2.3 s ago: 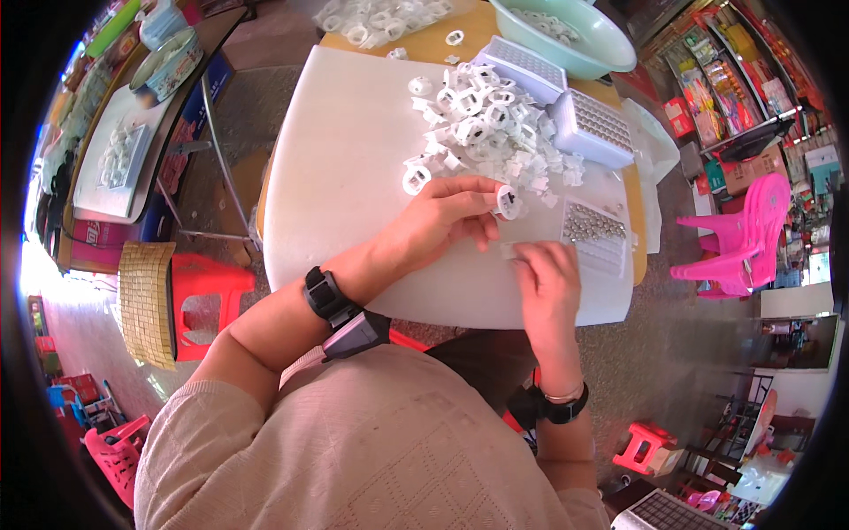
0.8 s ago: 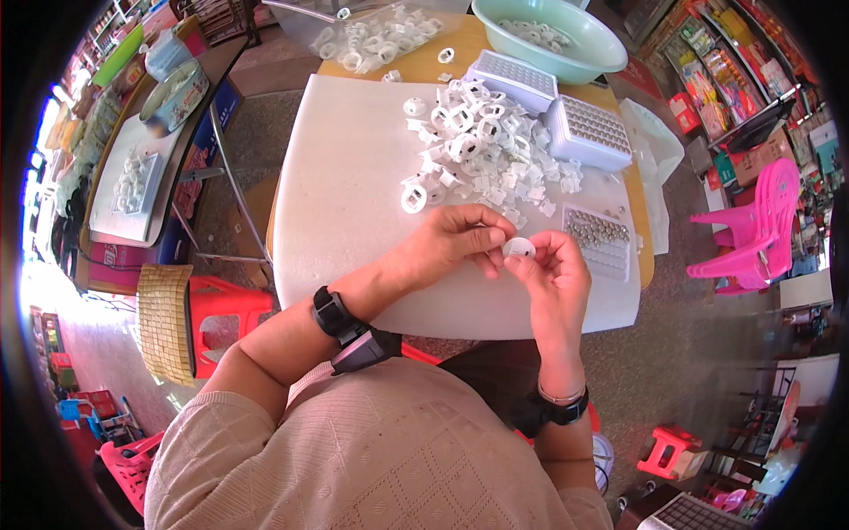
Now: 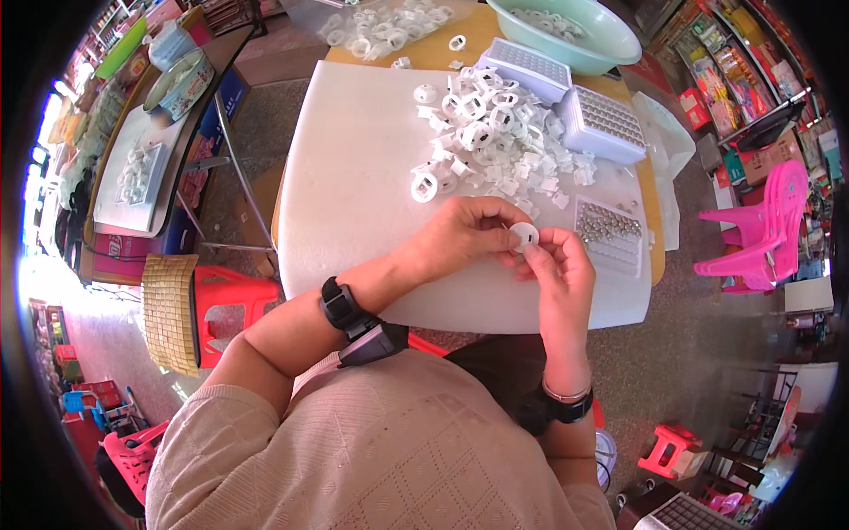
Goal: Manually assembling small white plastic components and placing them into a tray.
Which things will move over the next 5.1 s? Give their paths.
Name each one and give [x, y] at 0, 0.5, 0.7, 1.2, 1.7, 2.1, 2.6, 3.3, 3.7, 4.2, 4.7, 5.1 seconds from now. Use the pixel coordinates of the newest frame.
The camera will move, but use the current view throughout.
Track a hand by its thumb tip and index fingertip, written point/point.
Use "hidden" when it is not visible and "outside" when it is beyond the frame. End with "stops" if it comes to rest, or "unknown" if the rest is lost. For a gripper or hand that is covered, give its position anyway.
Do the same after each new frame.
white plastic round housing: [424, 187] [424, 187] [424, 187] [424, 187] [424, 187] [424, 187] [424, 187] [424, 187] [424, 187] [435, 203] [486, 236] [503, 233]
left hand: [513, 240]/[526, 226] [513, 235]/[523, 222] [514, 237]/[522, 223] [512, 233]/[517, 222] [517, 233]/[522, 224] [516, 234]/[522, 225] [518, 234]/[523, 227] [539, 12]/[537, 7] [426, 177]/[427, 161] [427, 210]/[447, 189] [476, 214]/[495, 229] [491, 217]/[508, 222]
right hand: [532, 242]/[535, 235] [533, 238]/[534, 235] [532, 239]/[535, 238] [523, 236]/[527, 221] [531, 237]/[533, 230] [527, 235]/[530, 227] [534, 235]/[536, 225] [520, 256]/[519, 243] [526, 258]/[526, 245] [500, 240]/[502, 227] [506, 237]/[501, 222] [622, 237]/[620, 220]

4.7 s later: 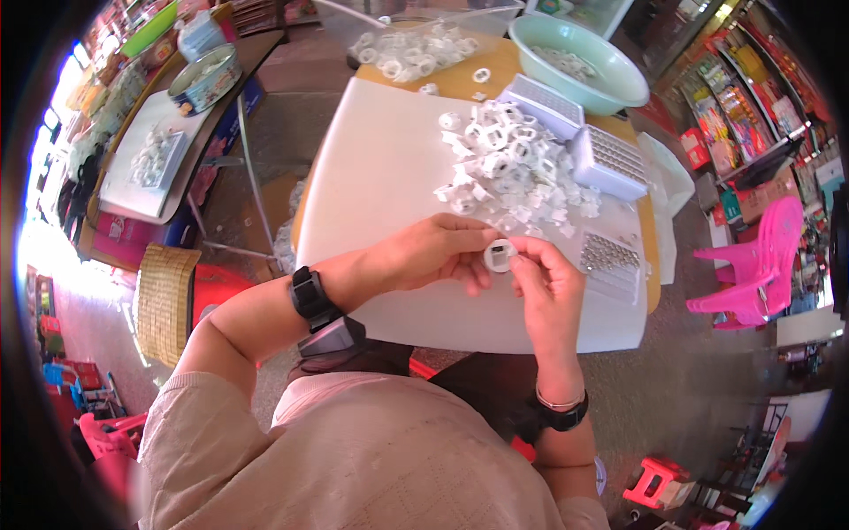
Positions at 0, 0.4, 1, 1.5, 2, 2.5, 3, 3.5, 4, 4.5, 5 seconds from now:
white plastic round housing: [499, 256] [515, 254] [516, 252] [516, 257] [516, 257] [515, 257] [515, 257] [519, 257] [516, 256] [518, 256] [522, 264]
right hand: [516, 258]/[511, 244] [620, 264]/[618, 249] [629, 280]/[631, 265] [617, 275]/[618, 272] [600, 285]/[602, 279] [614, 282]/[615, 279] [604, 266]/[606, 260] [554, 273]/[555, 274] [553, 275]/[552, 271] [529, 266]/[535, 262] [525, 264]/[536, 256]

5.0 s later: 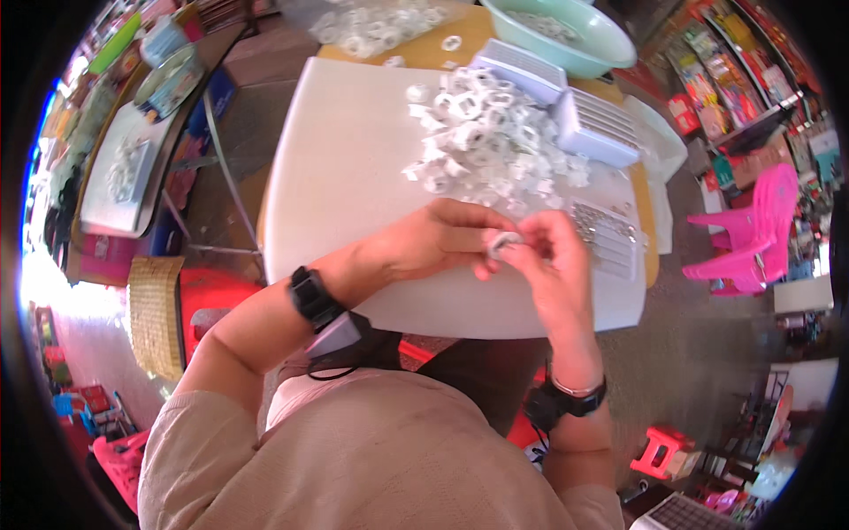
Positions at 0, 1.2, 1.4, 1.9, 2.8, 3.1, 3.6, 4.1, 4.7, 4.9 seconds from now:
white plastic round housing: [504, 244] [500, 238] [502, 240] [502, 248] [506, 239] [505, 239] [505, 237] [513, 240] [497, 208] [496, 208]
left hand: [497, 235]/[514, 236] [490, 227]/[511, 230] [494, 231]/[515, 232] [497, 239]/[517, 235] [496, 227]/[511, 234] [498, 226]/[512, 232] [498, 225]/[512, 233] [495, 221]/[516, 228] [484, 210]/[498, 201] [482, 209]/[495, 204]
right hand: [508, 243]/[520, 233] [517, 247]/[519, 242] [512, 248]/[517, 238] [514, 249]/[511, 231] [513, 245]/[518, 219] [506, 244]/[510, 218] [512, 248]/[522, 217] [522, 242]/[522, 233] [526, 219]/[532, 202] [530, 225]/[537, 209]

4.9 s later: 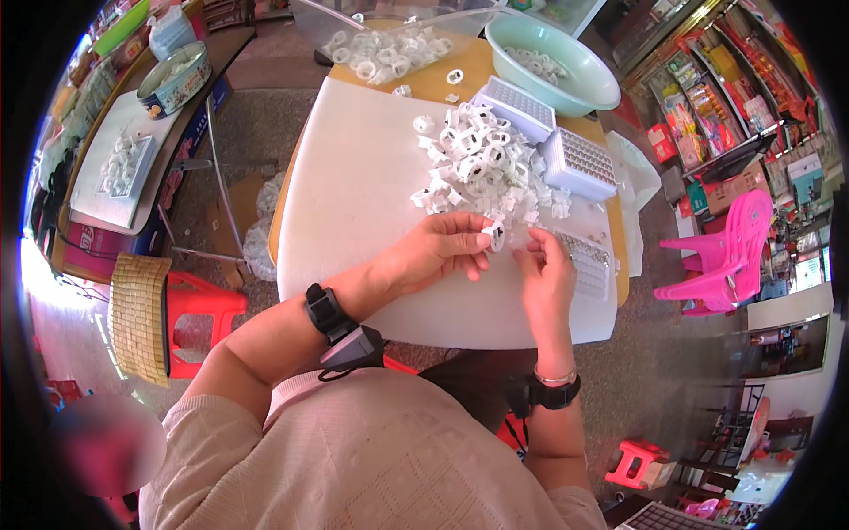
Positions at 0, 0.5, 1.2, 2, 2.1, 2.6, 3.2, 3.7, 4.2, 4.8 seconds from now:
white plastic round housing: [496, 236] [496, 236] [494, 236] [499, 255] [499, 257] [504, 258] [494, 254] [500, 218] hidden hidden
small white plastic cover: [519, 242] [512, 256] [502, 280] [506, 260] [505, 261] hidden hidden hidden hidden hidden
left hand: [485, 236]/[495, 232] [484, 233]/[495, 230] [480, 233]/[495, 227] [484, 254]/[504, 243] [485, 255]/[504, 245] [492, 258]/[501, 246] [486, 262]/[494, 248] [497, 224]/[497, 209] [510, 137]/[505, 132] [419, 242]/[438, 236]
right hand: [522, 252]/[528, 238] [526, 252]/[522, 246] [519, 290]/[518, 274] [517, 273]/[520, 263] [516, 273]/[519, 263] [511, 267]/[516, 257] [495, 265]/[509, 254] [512, 269]/[513, 258] [502, 276]/[498, 269] [501, 271]/[494, 264]

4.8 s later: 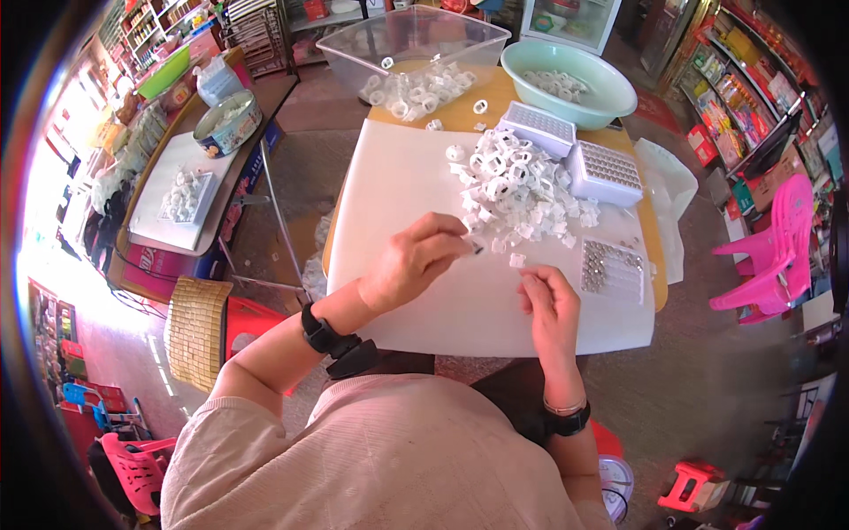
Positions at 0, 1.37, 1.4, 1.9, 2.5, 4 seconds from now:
white plastic round housing: [472, 248] [487, 261] [487, 261] [488, 272] [490, 260] [490, 276]
left hand: [451, 256]/[466, 248] [475, 253]/[496, 257] [473, 250]/[494, 255] [476, 262]/[493, 264] [475, 250]/[494, 253] [486, 269]/[504, 273]
right hand: [528, 278]/[523, 273] [566, 257]/[568, 254] [590, 251]/[590, 249] [638, 244]/[639, 245] [555, 271]/[555, 268] [500, 273]/[510, 266]

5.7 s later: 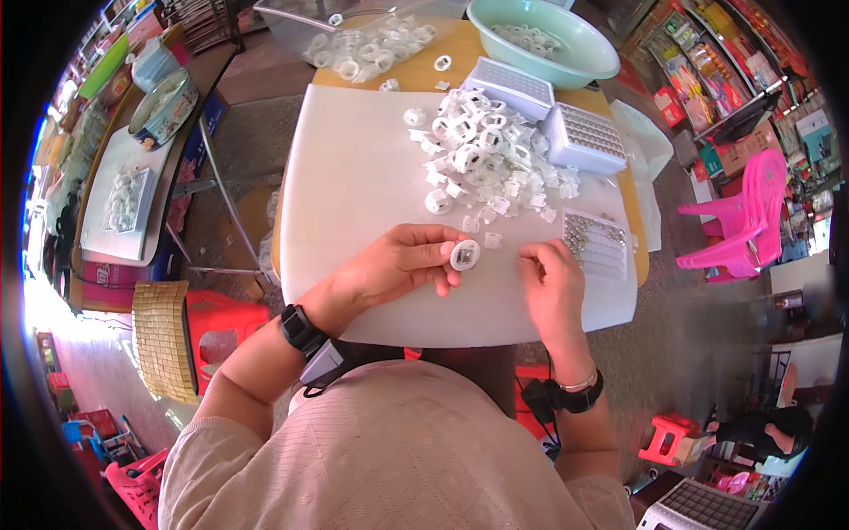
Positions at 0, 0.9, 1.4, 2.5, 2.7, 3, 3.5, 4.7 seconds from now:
right hand: [529, 259]/[527, 252] [476, 260]/[480, 249] [478, 250]/[480, 242] [473, 250]/[478, 244] [472, 248]/[476, 244] [529, 228]/[528, 224] [515, 237]/[516, 231] [475, 262]/[472, 238]

